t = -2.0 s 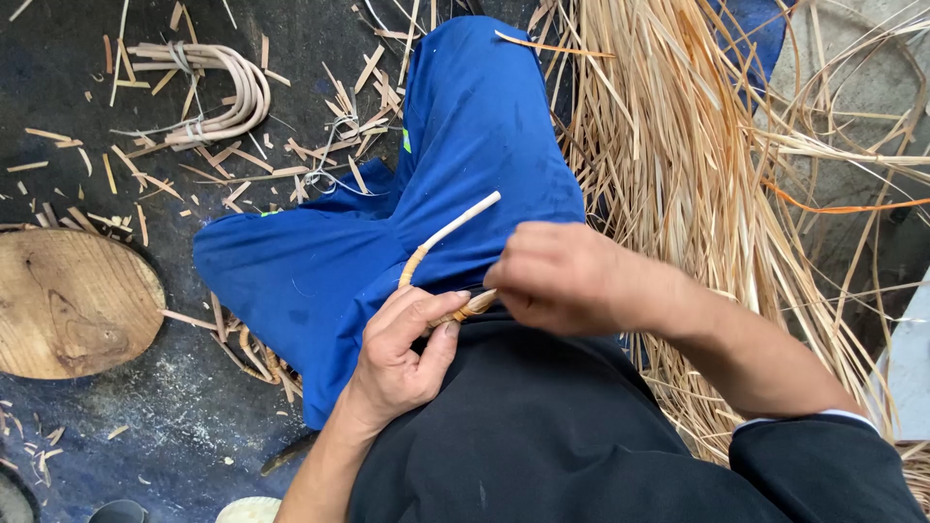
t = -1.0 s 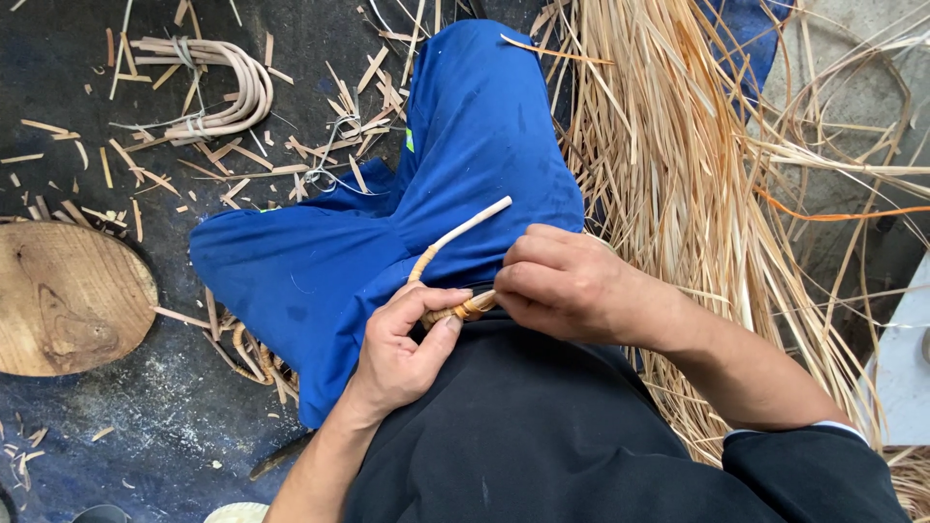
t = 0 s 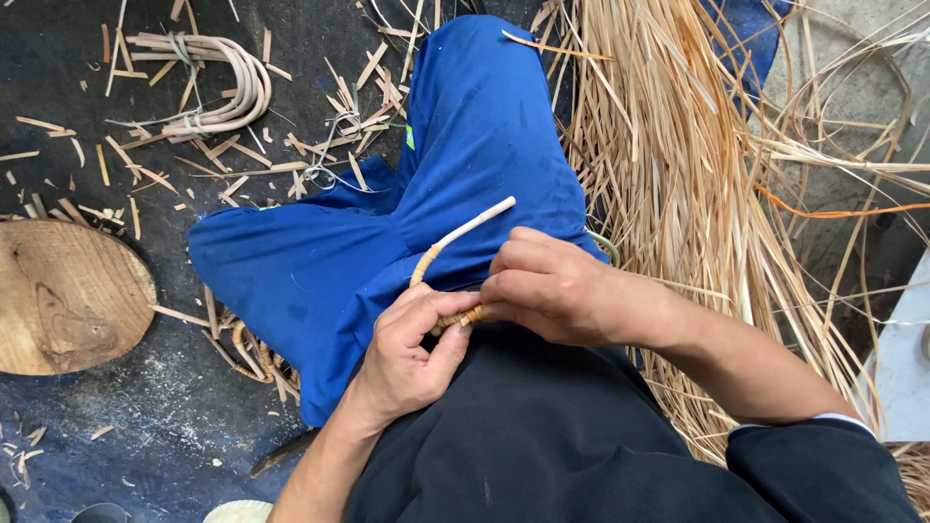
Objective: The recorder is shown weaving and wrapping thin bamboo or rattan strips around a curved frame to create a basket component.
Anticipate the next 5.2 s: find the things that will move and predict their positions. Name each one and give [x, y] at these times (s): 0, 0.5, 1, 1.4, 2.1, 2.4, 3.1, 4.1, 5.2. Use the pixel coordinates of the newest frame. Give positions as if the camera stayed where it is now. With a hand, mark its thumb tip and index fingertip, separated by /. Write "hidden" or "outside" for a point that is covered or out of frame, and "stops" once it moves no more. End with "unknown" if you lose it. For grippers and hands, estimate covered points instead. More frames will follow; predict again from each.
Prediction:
U-shaped wrapped rattan handle: [442, 298] [449, 300] [441, 291] [387, 262] [431, 277] [432, 275] [409, 253] [444, 270] [450, 273]
left hand: [466, 326]/[473, 296] [462, 321]/[469, 292] [462, 320]/[465, 286] [450, 295]/[451, 274] [454, 295]/[455, 273] [460, 292]/[460, 269] [455, 284]/[457, 265] [459, 284]/[462, 266] [470, 292]/[462, 272]
right hand: [491, 316]/[491, 302] [506, 323]/[496, 277] [501, 318]/[471, 277] [479, 310]/[455, 275] [485, 289]/[501, 300] [484, 310]/[472, 293] [455, 311]/[434, 281] [491, 280]/[507, 310] [503, 305]/[480, 280]

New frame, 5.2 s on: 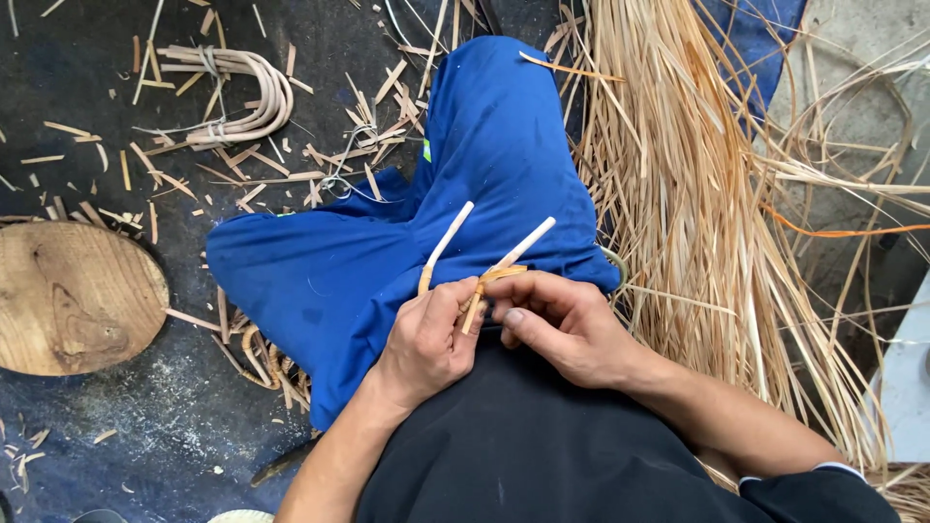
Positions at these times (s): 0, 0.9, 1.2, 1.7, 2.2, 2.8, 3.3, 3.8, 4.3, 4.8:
U-shaped wrapped rattan handle: [462, 285] [430, 275] [468, 292] [435, 276] [478, 305] [446, 280] [447, 282] [455, 276] [465, 284] [449, 291]
left hand: [481, 303]/[474, 284] [486, 306]/[495, 290] [486, 310]/[488, 291] [492, 304]/[495, 291] [486, 312]/[476, 293] [451, 284]/[448, 267] [448, 290]/[446, 271] [451, 281]/[449, 269] [460, 288]/[455, 264] [454, 292]/[451, 278]
right hand: [512, 317]/[490, 291] [500, 291]/[520, 292] [511, 313]/[535, 313] [502, 312]/[516, 316] [502, 316]/[505, 312] [468, 241]/[475, 258] [467, 243]/[475, 257] [463, 308]/[486, 301] [473, 302]/[481, 317] [483, 314]/[485, 314]

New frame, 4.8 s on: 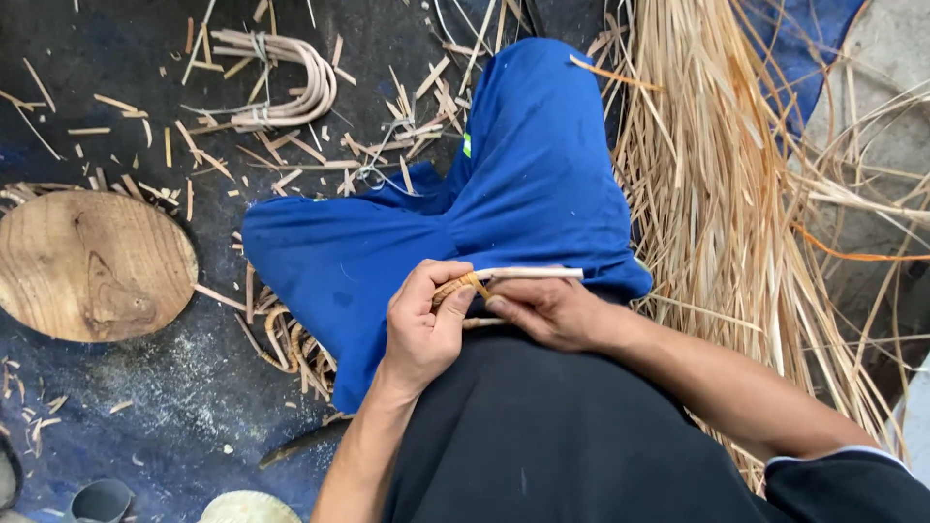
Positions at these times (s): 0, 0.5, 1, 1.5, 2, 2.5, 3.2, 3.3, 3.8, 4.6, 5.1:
U-shaped wrapped rattan handle: [462, 283] [453, 299] [485, 258] [460, 387] [436, 360] [422, 437] [407, 473] [421, 503] [473, 478] [480, 518] [313, 503]
left hand: [468, 283]/[465, 269] [462, 292]/[442, 294] [515, 293]/[489, 265] [411, 398]/[425, 363] [380, 349]/[381, 345] [392, 471]/[415, 452] [363, 474]/[388, 454] [395, 491]/[412, 477] [412, 512]/[413, 504] [453, 485]/[440, 496] [451, 498]/[441, 497]
right hand: [493, 308]/[495, 309] [537, 285]/[522, 286] [501, 259]/[488, 262] [443, 350]/[454, 353] [406, 340]/[416, 343] [464, 459]/[502, 420] [448, 452]/[478, 424] [458, 490]/[493, 451] [544, 497]/[611, 449] outside/[560, 512] outside/[518, 509]

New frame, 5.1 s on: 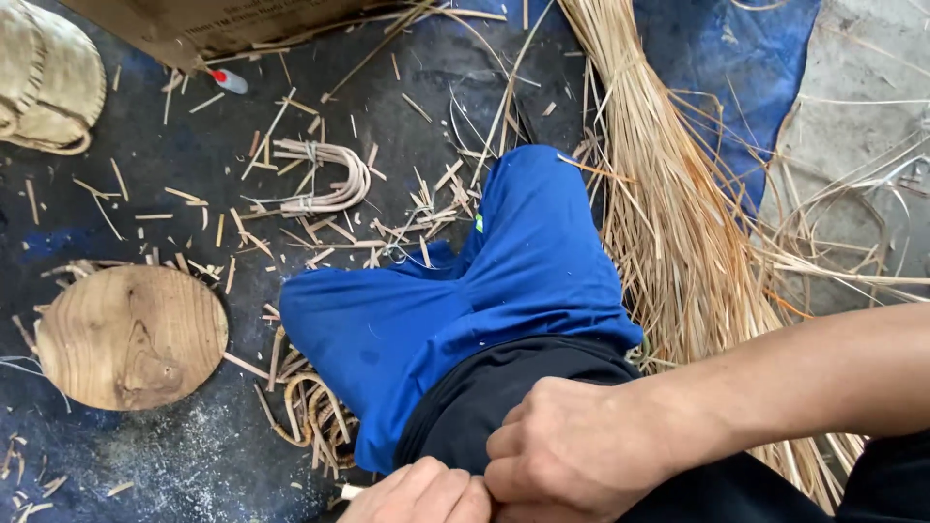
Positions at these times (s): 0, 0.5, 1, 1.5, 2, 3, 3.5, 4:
U-shaped wrapped rattan handle: [353, 493] [514, 507] [472, 390] [457, 451] [332, 381] [451, 287] [462, 296] [431, 291]
green-handled scissors: hidden hidden hidden [666, 315] [683, 316] [705, 316] [597, 307] [631, 275]
left hand: [474, 497]/[466, 493] [483, 503]/[468, 513] [422, 384]/[419, 356] unknown
right hand: outside/[538, 489] outside/[608, 514] [528, 313]/[520, 283] [533, 496]/[542, 478] [602, 280]/[599, 278] [664, 324]/[688, 287] [595, 330]/[608, 276] [594, 317]/[610, 279]

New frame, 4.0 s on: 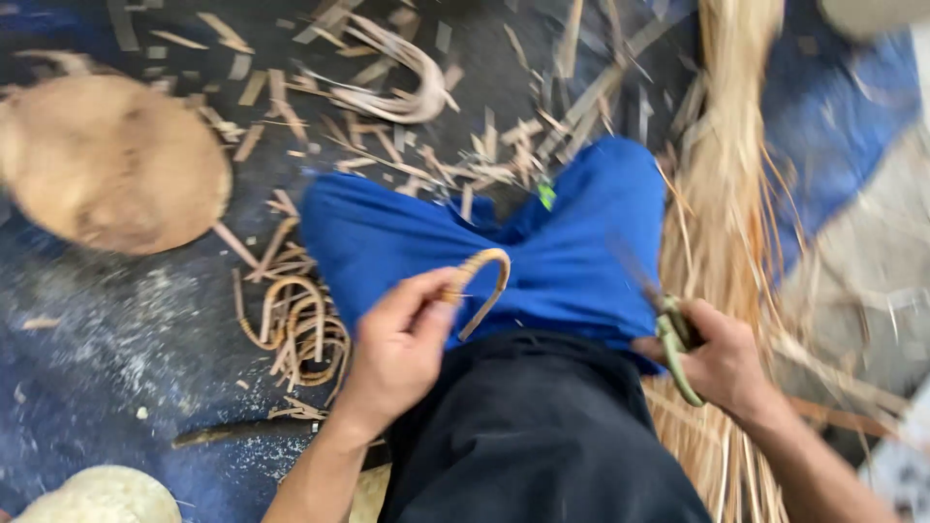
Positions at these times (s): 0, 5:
green-handled scissors: [663, 312] [644, 148]
right hand: [628, 347]/[653, 313] [822, 403]/[815, 397]

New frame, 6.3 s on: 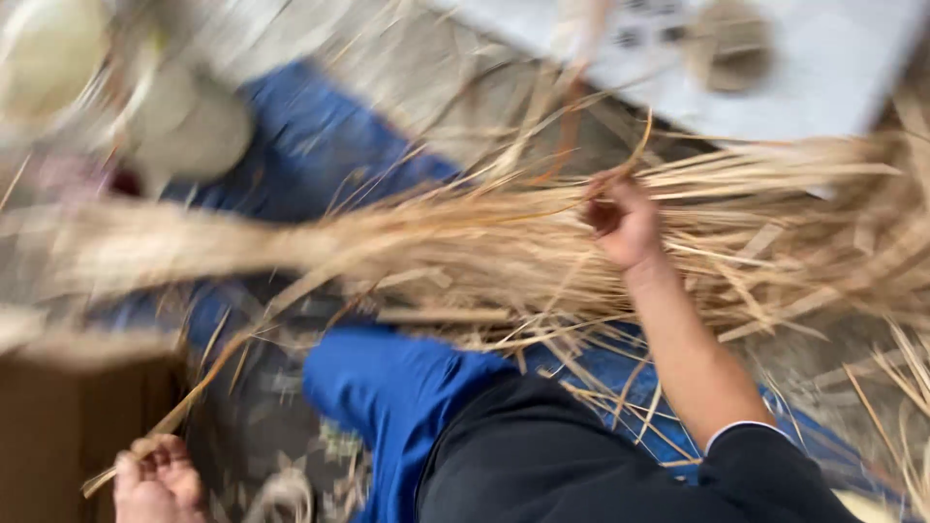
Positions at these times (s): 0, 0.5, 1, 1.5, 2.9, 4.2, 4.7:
long thin rattan strip: [356, 261] outside outside outside outside [349, 498] [372, 507]
left hand: [124, 457]/[132, 455] outside outside outside outside [365, 517]/[362, 502] outside/[371, 520]
right hand: [615, 182]/[605, 186] [322, 509]/[323, 507] [329, 522]/outside [343, 520]/outside [342, 508]/[346, 514] [295, 354]/[287, 352] [366, 487]/[367, 485]

